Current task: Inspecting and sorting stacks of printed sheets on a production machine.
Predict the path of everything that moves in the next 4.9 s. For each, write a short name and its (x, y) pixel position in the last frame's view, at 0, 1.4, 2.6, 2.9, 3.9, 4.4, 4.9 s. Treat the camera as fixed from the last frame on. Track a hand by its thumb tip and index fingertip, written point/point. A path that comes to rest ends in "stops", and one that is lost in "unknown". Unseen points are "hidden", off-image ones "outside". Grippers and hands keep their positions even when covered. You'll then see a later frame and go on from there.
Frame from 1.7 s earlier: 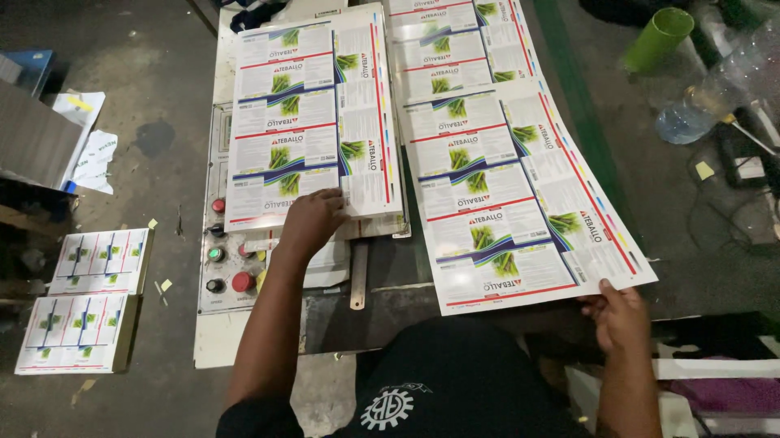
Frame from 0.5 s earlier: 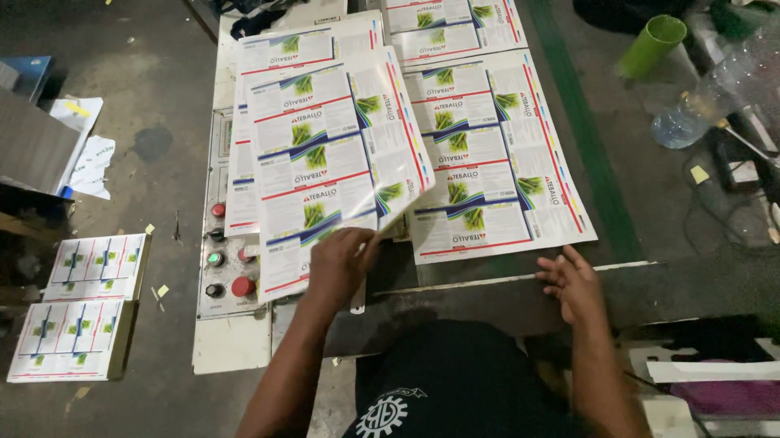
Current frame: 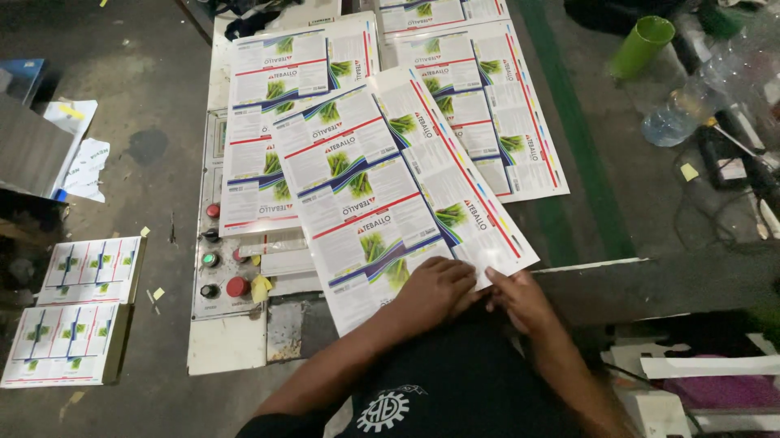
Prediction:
printed label sheet: (396, 201) (512, 200) (448, 32) stops
printed label sheet: (292, 116) (299, 123) (367, 195) (405, 195) (509, 201) (488, 169) (453, 25)
printed label sheet: hidden hidden (259, 152) (259, 152) (309, 144) (304, 152) (323, 165)
left hand: (474, 296)/(468, 284) (321, 191)/(316, 193) (456, 282)/(454, 270) (423, 263)/(421, 245) (341, 212)/(337, 214) (334, 222)/(334, 224) (389, 224)/(386, 225)
right hand: (489, 272)/(485, 267) (593, 284)/(590, 277) (473, 271)/(463, 273) (512, 263)/(506, 259) (597, 287)/(592, 280) (564, 245)/(559, 240) (513, 261)/(508, 248)

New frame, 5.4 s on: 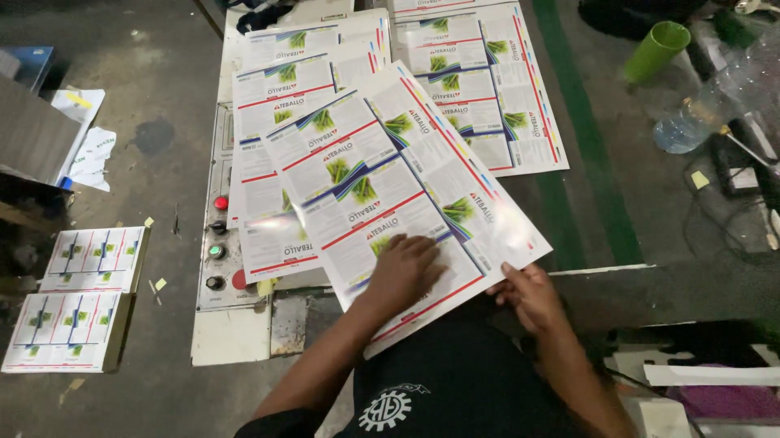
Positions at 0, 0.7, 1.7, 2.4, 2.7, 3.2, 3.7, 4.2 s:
printed label sheet: (402, 207) (517, 212) (509, 160) (486, 34) stops
printed label sheet: (274, 152) (301, 145) (334, 158) (425, 190) (465, 196) (529, 206) (519, 202) (468, 48)
left hand: (444, 270)/(439, 252) (350, 230)/(351, 227) (349, 216)/(345, 214) (471, 285)/(465, 269) (379, 223)/(378, 209) (353, 212)/(352, 205) (350, 198)/(350, 196) (336, 187)/(336, 189)
right hand: (507, 266)/(499, 268) (593, 292)/(593, 280) (562, 239)/(558, 234) (503, 264)/(496, 258) (557, 268)/(554, 261) (608, 289)/(607, 279) (596, 288)/(594, 279) (566, 249)/(569, 236)

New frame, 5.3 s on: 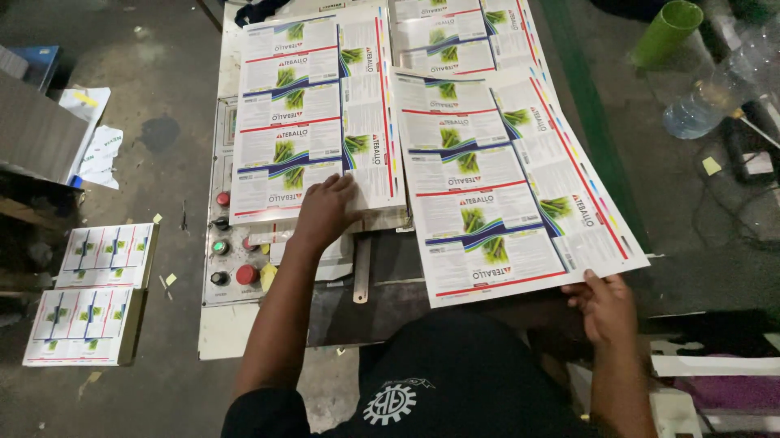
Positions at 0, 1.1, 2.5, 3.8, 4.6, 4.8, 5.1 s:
printed label sheet: (512, 189) (510, 179) (475, 31) (475, 31) (475, 31) hidden hidden
printed label sheet: (314, 119) (329, 146) (478, 181) (506, 162) (481, 30) stops
printed label sheet: hidden (301, 32) (301, 32) (328, 155) (407, 191) (451, 192) (510, 195)
left hand: (360, 217)/(352, 190) (364, 207)/(358, 213) (378, 211)/(366, 190) (373, 214)/(371, 210) (475, 276)/(466, 264) (413, 225)/(414, 219) (371, 215)/(360, 186)
right hand: (589, 272)/(584, 265) (575, 265)/(574, 258) (578, 264)/(571, 255) (575, 238)/(569, 235) (507, 260)/(502, 256) (546, 261)/(539, 257) (589, 272)/(584, 265)

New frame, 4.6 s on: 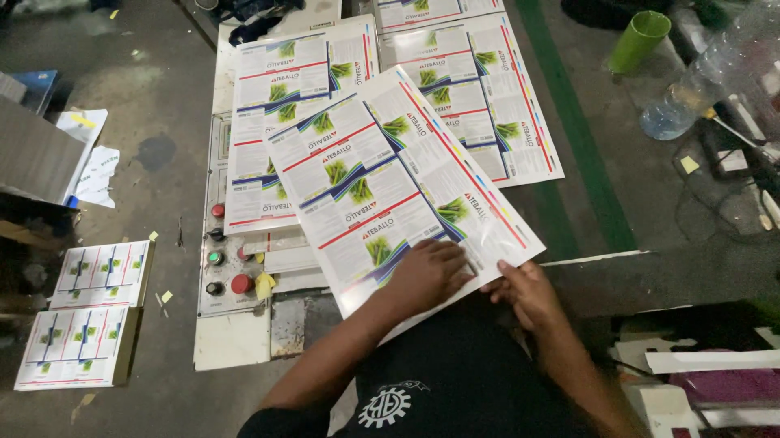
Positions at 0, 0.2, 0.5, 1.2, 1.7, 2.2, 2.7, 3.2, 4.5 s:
printed label sheet: (396, 195) (441, 196) (498, 198) (515, 201) (495, 170) (468, 64) stops
printed label sheet: (290, 116) (290, 116) (290, 116) (310, 125) (318, 165) (357, 191) (418, 204) (499, 199) (450, 43)
printed label sheet: hidden hidden hidden hidden (294, 58) (294, 58) (294, 58) (294, 58) (336, 188)
left hand: (468, 279)/(460, 268) (406, 231)/(408, 225) (365, 222)/(354, 194) (335, 183)/(333, 186) (370, 222)/(367, 221) (432, 263)/(431, 254) (434, 258)/(429, 246) (358, 225)/(351, 207) (413, 253)/(407, 252)
right hand: (500, 263)/(495, 260) (539, 264)/(532, 260) (582, 274)/(577, 267) (596, 284)/(590, 276) (561, 242)/(556, 239) (511, 270)/(504, 257) (526, 265)/(519, 260) (593, 274)/(591, 264) (551, 262)/(549, 250)

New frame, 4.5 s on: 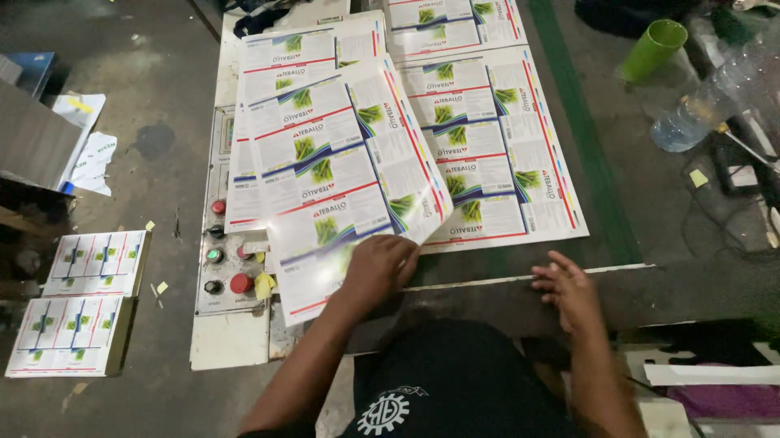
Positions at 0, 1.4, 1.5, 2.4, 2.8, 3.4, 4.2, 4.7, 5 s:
printed label sheet: (344, 189) (522, 203) (523, 203) (495, 162) (451, 46) stops
printed label sheet: (299, 58) (315, 123) (315, 120) (303, 128) (360, 192) (443, 203) (508, 203) (497, 184) (447, 43)
printed label sheet: hidden hidden hidden (265, 129) (265, 129) (265, 129) (303, 115) (307, 112) (288, 127)
left hand: (416, 254)/(410, 253) (355, 206)/(355, 201) (349, 199)/(349, 199) (328, 179)/(323, 179) (449, 265)/(445, 258) (379, 221)/(373, 207) (323, 180)/(321, 181) (307, 172)/(303, 172) (301, 176)/(298, 174)
right hand: (552, 266)/(551, 254) (605, 291)/(600, 282) (603, 291)/(600, 282) (568, 251)/(569, 238) (494, 279)/(482, 266) (569, 263)/(565, 255) (604, 293)/(600, 285) (575, 255)/(572, 252) (567, 261)/(573, 249)

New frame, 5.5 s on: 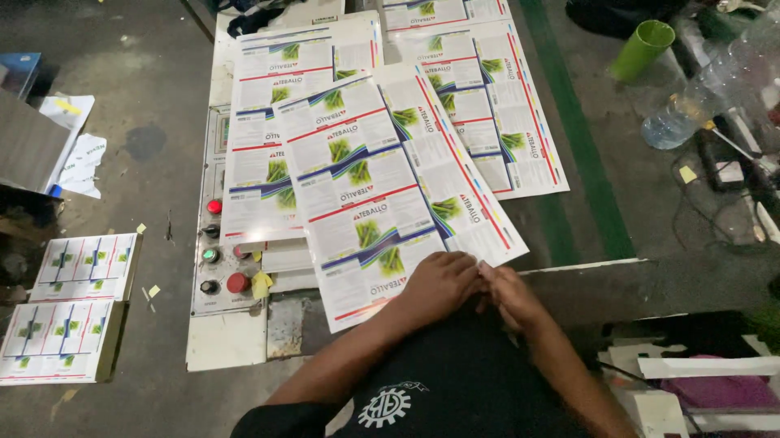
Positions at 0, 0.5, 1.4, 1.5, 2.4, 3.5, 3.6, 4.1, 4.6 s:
printed label sheet: (392, 195) (483, 194) (518, 203) (507, 200) (474, 43) stops
printed label sheet: (268, 136) (268, 136) (325, 145) (327, 148) (373, 200) (519, 206) (521, 204) (507, 196) (493, 154)
printed label sheet: hidden hidden (305, 38) (305, 38) (305, 38) (305, 38) (317, 122) (331, 140) (343, 173)
left hand: (478, 288)/(470, 276) (381, 234)/(373, 212) (349, 208)/(342, 211) (351, 209)/(344, 213) (457, 277)/(450, 272) (354, 213)/(351, 210) (352, 206)/(349, 208) (357, 204)/(354, 204) (384, 235)/(380, 232)
right hand: (484, 267)/(471, 281) (572, 273)/(569, 264) (588, 293)/(582, 287) (576, 290)/(570, 285) (480, 283)/(468, 274) (604, 290)/(601, 282) (604, 291)/(601, 284) (581, 284)/(577, 278) (559, 254)/(565, 244)

